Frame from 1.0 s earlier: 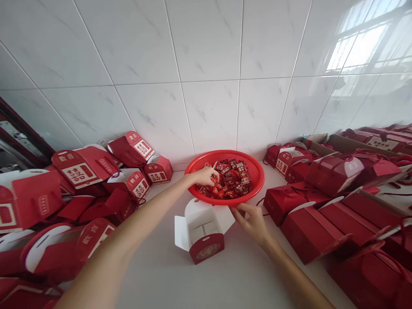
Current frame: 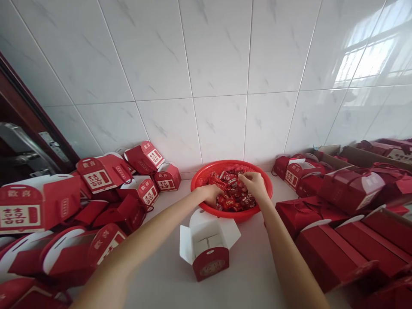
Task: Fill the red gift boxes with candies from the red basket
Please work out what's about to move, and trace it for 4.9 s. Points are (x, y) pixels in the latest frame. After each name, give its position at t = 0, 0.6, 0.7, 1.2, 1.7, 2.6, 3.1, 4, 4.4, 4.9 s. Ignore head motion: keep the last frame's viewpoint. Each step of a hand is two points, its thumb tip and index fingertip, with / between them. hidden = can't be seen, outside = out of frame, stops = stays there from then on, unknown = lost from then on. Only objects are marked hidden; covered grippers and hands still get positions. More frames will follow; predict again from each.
handful of red wrapped candies: hidden (226, 185) (227, 185) (235, 183) (239, 184) (238, 189) (236, 190) (237, 189) stops
left hand: (215, 209)/(220, 204) (230, 196)/(234, 184) (230, 194)/(234, 181) (228, 181)/(235, 175) (235, 189)/(236, 183) (231, 183)/(232, 180) (232, 186)/(233, 181) (231, 184)/(232, 181) (217, 185)/(221, 183) (220, 194)/(218, 193)
right hand: (238, 175)/(241, 183) (238, 179)/(239, 184) (234, 180)/(236, 185) (236, 182)/(238, 184) (239, 177)/(241, 179) (236, 185)/(238, 185) (234, 185)/(237, 186) (235, 185)/(238, 186) (238, 184)/(242, 186) (239, 183)/(242, 185)

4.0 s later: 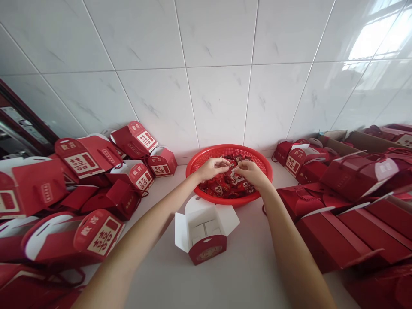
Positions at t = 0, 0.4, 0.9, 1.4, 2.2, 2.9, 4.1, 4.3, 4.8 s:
left hand: (230, 169)/(231, 166) (214, 171)/(218, 168) (217, 180)/(216, 178) (221, 167)/(221, 167) (211, 171)/(217, 170) (213, 181)/(213, 183) (219, 173)/(223, 174) (221, 176)/(223, 177) (218, 181)/(226, 173)

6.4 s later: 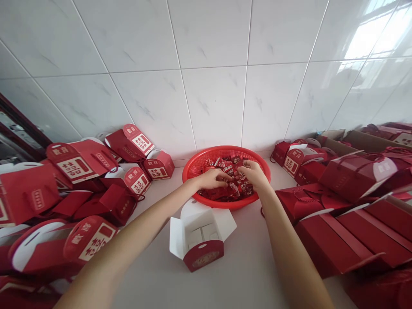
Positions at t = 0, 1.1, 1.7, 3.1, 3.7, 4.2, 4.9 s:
left hand: (227, 185)/(233, 182) (222, 199)/(235, 195) (218, 194)/(219, 193) (223, 174)/(230, 171) (222, 171)/(229, 165) (225, 172)/(230, 166) (215, 168)/(218, 172)

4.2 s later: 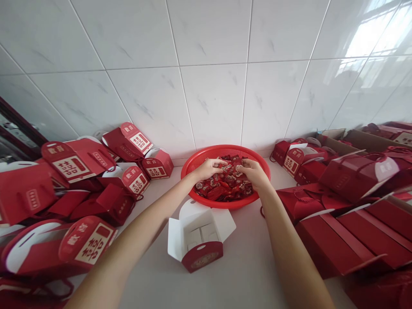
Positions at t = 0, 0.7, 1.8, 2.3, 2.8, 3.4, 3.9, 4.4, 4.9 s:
left hand: (224, 172)/(230, 165) (214, 167)/(218, 172) (222, 180)/(221, 176) (222, 182)/(220, 176) (222, 182)/(221, 175) (220, 184)/(222, 180) (221, 184)/(225, 180) (231, 171)/(229, 173) (225, 164)/(227, 166)

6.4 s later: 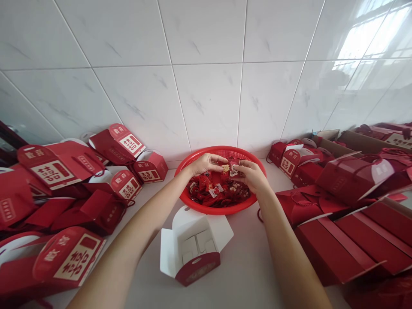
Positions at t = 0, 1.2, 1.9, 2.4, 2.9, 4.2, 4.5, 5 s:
left hand: (225, 172)/(229, 162) (226, 169)/(226, 169) (210, 177)/(207, 175) (215, 186)/(210, 183) (211, 193)/(216, 190) (221, 173)/(223, 168) (220, 167)/(223, 160) (213, 171)/(214, 162)
right hand: (231, 165)/(236, 165) (231, 170)/(233, 164) (235, 166)/(239, 163) (237, 164)/(239, 162) (236, 164)/(239, 163) (238, 162)/(242, 163) (237, 162)/(239, 163) (235, 161)/(237, 162)

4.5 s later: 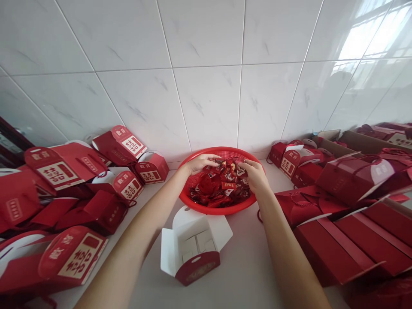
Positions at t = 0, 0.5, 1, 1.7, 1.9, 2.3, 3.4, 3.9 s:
left hand: (220, 167)/(223, 160) (213, 172)/(214, 163) (211, 171)/(209, 168) (214, 167)/(223, 164) (213, 175)/(221, 168) (218, 178)/(218, 172) (229, 182)/(229, 173) unknown
right hand: (236, 163)/(238, 164) (235, 161)/(237, 163) (234, 161)/(236, 163) (245, 158)/(247, 159) stops

